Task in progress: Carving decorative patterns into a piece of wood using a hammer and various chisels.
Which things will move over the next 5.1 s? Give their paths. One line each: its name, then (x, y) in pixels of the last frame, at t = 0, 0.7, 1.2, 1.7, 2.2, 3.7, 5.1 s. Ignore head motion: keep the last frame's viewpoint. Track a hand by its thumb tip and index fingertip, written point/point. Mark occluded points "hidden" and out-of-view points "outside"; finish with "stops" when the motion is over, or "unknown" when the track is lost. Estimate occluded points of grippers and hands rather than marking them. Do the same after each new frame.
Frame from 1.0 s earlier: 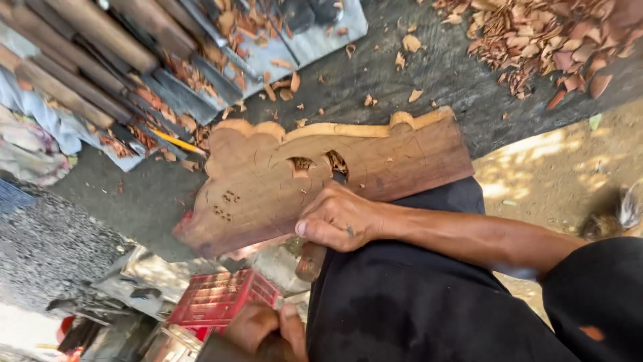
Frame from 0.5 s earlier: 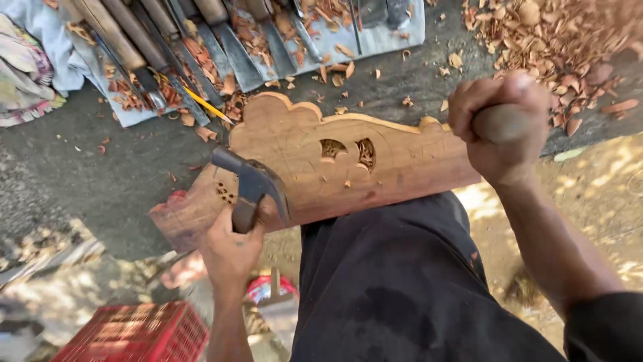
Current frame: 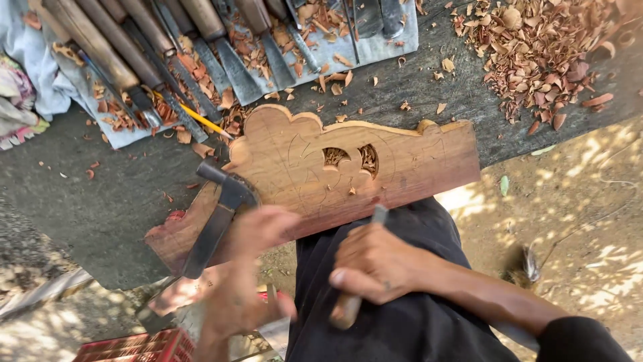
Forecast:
wooden-handled chisel: (361, 269) (376, 206) (378, 200) (375, 199) (380, 192) (371, 197) (509, 230)
left hand: (303, 298)/(284, 216) (395, 239)/(375, 184) (397, 227)/(375, 175) (393, 221)/(379, 164) (399, 215)/(374, 166) (391, 230)/(382, 167) (346, 218)/(347, 199)
right hand: (341, 272)/(360, 279) (351, 234)/(359, 249) (355, 217)/(358, 237) (357, 212)/(355, 230) (363, 212)/(368, 232) (348, 215)/(345, 226) (549, 213)/(500, 224)

